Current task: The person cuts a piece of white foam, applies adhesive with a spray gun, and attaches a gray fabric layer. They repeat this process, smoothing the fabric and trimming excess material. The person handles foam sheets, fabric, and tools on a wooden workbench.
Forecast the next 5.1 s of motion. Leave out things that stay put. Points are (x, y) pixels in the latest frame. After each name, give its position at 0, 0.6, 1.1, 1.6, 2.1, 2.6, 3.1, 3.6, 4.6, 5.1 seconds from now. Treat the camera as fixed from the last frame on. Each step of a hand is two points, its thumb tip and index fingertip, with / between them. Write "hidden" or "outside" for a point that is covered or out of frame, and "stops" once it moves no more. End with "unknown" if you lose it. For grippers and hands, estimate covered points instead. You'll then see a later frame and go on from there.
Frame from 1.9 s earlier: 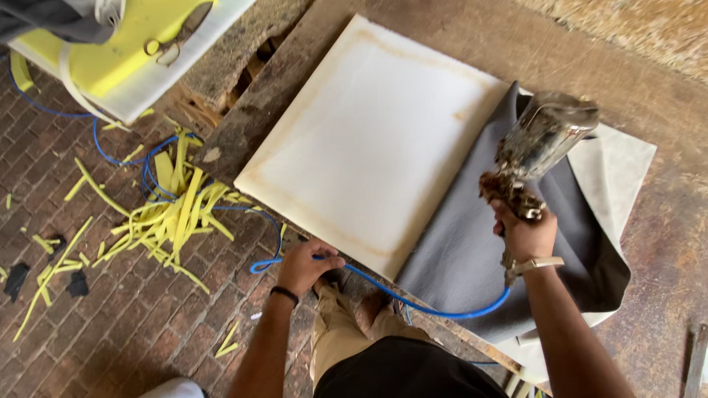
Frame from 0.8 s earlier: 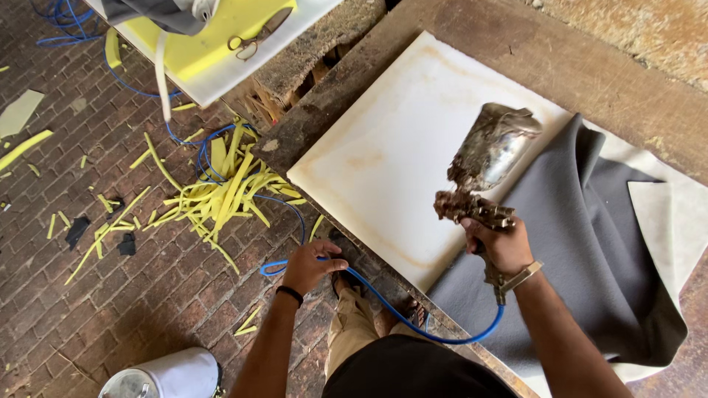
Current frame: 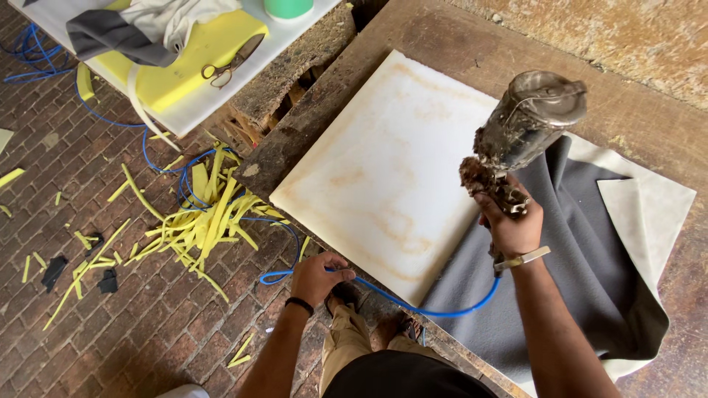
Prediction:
metal spray gun: (511, 149) (533, 168) (540, 113) (431, 154) (476, 162) (494, 152) (475, 137) (454, 72) (307, 82) (299, 77)
blue air hose: (396, 301) (403, 310) (398, 285) (388, 312) (406, 314) (392, 309) (386, 294) (365, 250) (286, 234) (279, 257)
left hand: (354, 274)/(342, 265) (362, 274)/(352, 263) (348, 263)/(337, 258) (337, 271)/(327, 258) (353, 282)/(343, 269) (334, 272)/(325, 261) (329, 228)/(322, 217) (278, 173)/(278, 171) (218, 199)/(223, 199) (292, 142)/(298, 143)
right hand: (480, 195)/(493, 173) (499, 214)/(510, 200) (502, 158)/(519, 144) (422, 201)/(424, 186) (461, 209)/(478, 187) (468, 197)/(481, 180) (455, 185)/(461, 184) (433, 114)/(447, 117) (295, 118)/(316, 113) (413, 172)/(418, 173)

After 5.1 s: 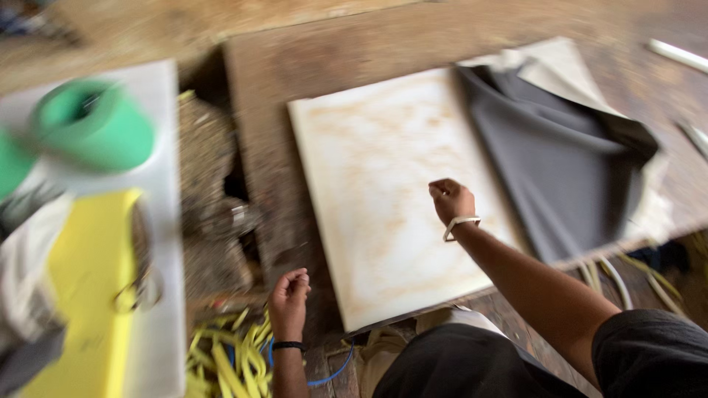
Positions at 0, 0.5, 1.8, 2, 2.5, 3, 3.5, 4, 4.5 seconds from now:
gray and off-white fabric sheet: (564, 155) (541, 154) (557, 139) (552, 159) (558, 155) (509, 172) (488, 183) (507, 179) (479, 182)
left hand: (305, 277)/(306, 272) (468, 216)/(464, 214) (603, 187)/(595, 175) (548, 221)/(547, 226) (475, 279)/(473, 297) (382, 298)/(372, 313) (358, 300)/(350, 304) (357, 293)/(350, 297) (363, 280)/(350, 276)
right hand: (432, 189)/(432, 186) (644, 188)/(660, 184) (561, 79)/(555, 88) (586, 43)/(570, 45) outside outside/(566, 0) (551, 78)/(553, 83) (608, 74)/(580, 94) (517, 90)/(500, 95)

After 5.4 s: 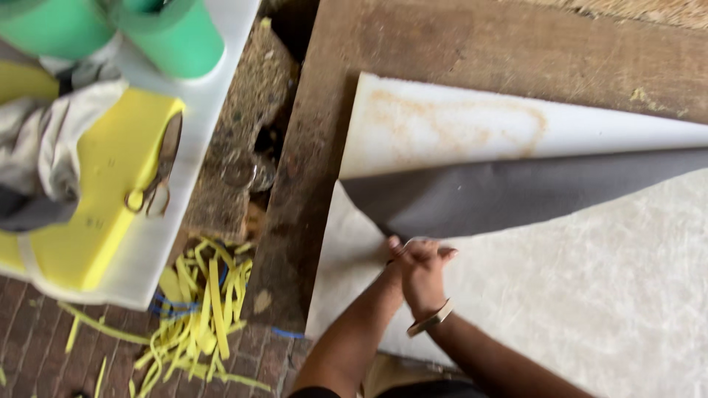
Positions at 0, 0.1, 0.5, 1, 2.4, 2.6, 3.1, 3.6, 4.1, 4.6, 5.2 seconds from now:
gray and off-white fabric sheet: (520, 260) (518, 254) (508, 221) (492, 226) stops
left hand: (442, 253)/(434, 229) (444, 232)/(437, 207) (413, 141)/(405, 113) (404, 104)/(390, 79) (435, 286)/(439, 251) (407, 324)/(409, 284) (353, 257)/(335, 221) (403, 137)/(388, 102) (396, 99)/(378, 72) (492, 282)/(503, 250) (472, 310)/(480, 279)
right hand: (390, 239)/(400, 261) (381, 238)/(391, 262) (414, 199)/(428, 167) (489, 109)/(509, 88) (445, 286)/(466, 259) (430, 314)/(457, 289) (441, 296)/(472, 273) (492, 158)/(518, 132) (509, 119)/(535, 98) (484, 296)/(512, 275) (660, 391)/(692, 397)

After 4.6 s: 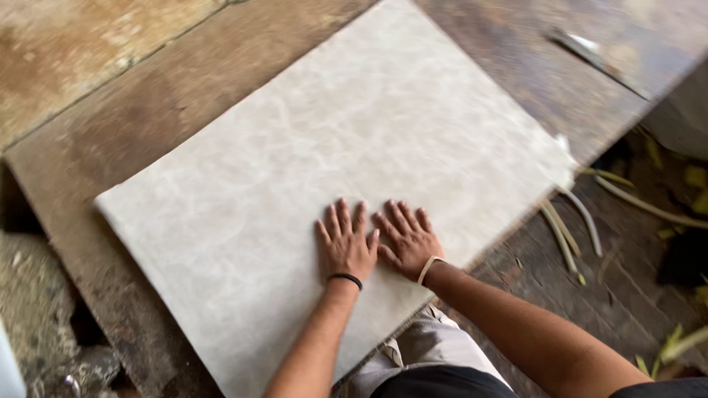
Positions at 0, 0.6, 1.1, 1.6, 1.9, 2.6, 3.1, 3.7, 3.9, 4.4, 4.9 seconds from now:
metal spray gun: (83, 374) (83, 374) (83, 374) (83, 374) (83, 374) (83, 374) (83, 374) (119, 331) (75, 359) outside (318, 159)
gray and off-white fabric sheet: (337, 193) (337, 193) (335, 188) (305, 186) (274, 242) (296, 247) stops
small white foam piece: (564, 155) (564, 155) (564, 155) (564, 155) (556, 163) (495, 192) outside outside outside outside (365, 354)
left hand: (375, 230)/(358, 202) (389, 262)/(370, 236) (426, 228)/(390, 210) (367, 213)/(358, 225) (290, 375)/(282, 373) (397, 301)/(364, 305) outside/(280, 392) outside outside outside (358, 310)/(331, 270)
right hand: (379, 247)/(380, 211) (539, 180)/(556, 162) (552, 151)/(557, 150) (501, 183)/(494, 179) (557, 157)/(567, 144) (496, 181)/(491, 163) (326, 337)/(323, 315) (127, 358)/(121, 305) (71, 381)/(70, 323) outside (305, 222)/(310, 190)

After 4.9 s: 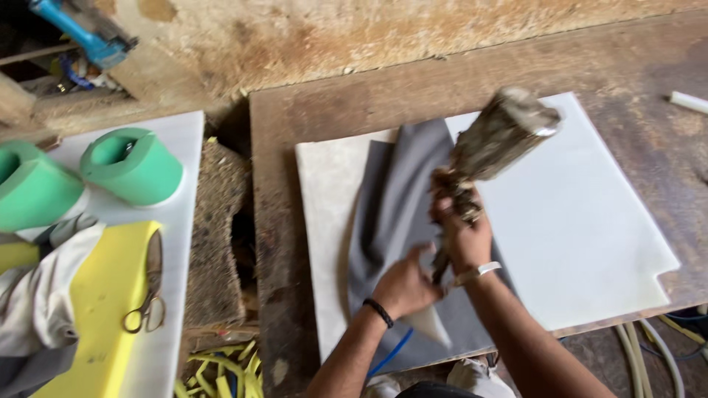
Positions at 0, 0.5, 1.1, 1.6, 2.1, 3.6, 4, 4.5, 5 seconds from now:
metal spray gun: (485, 157) (546, 107) (633, 81) (700, 124) outside outside (694, 219) outside outside
blue air hose: (392, 353) (511, 279) (560, 248) (600, 279) (622, 376) outside outside outside outside
small white foam piece: (429, 325) (517, 331) (585, 300) (640, 290) (658, 336) outside outside outside outside
left hand: (439, 289)/(428, 253) (467, 326)/(458, 333) (498, 300)/(491, 308) (515, 292)/(508, 296) (528, 326)/(521, 324) (463, 386)/(458, 380) (505, 368)/(499, 362) (519, 364)/(513, 361) (532, 376)/(526, 374)
right hand: (443, 199)/(453, 182) (519, 141)/(519, 143) (594, 114)/(595, 116) (652, 157)/(652, 158) (683, 268)/(681, 271) (664, 285)/(665, 277) (651, 262)/(647, 254) (696, 275)/(697, 265) outside

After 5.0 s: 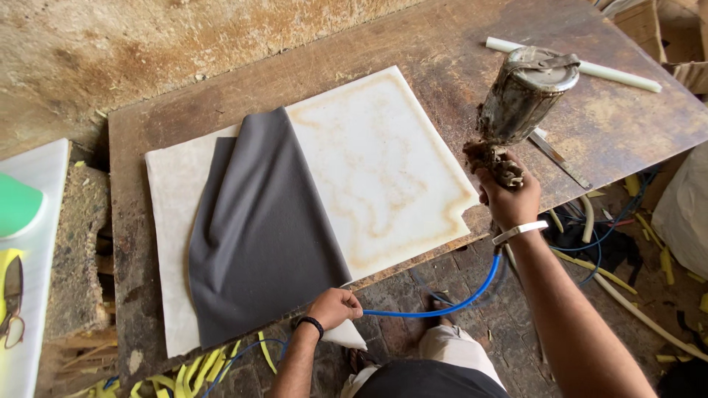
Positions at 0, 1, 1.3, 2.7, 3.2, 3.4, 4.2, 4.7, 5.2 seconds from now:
metal spray gun: (512, 122) (542, 177) (544, 178) (162, 262) (55, 244) (65, 243) stops
blue air hose: (434, 313) (443, 389) (446, 373) outside (184, 379) (188, 386) outside stops
small white foam piece: (346, 336) (435, 321) (438, 314) outside outside outside (138, 306) (452, 231) (461, 211)
left hand: (361, 314)/(359, 313) (439, 289)/(435, 296) (439, 279)/(435, 292) outside outside outside (127, 309)/(128, 303) (308, 278)/(312, 275) (417, 210)/(417, 209)
right hand: (480, 176)/(495, 153) (517, 224)/(515, 216) (518, 224)/(514, 215) (194, 293)/(195, 273) (90, 275)/(117, 254) (99, 273)/(128, 253) (131, 312)/(140, 300) (455, 231)/(460, 229) (465, 212)/(472, 207)

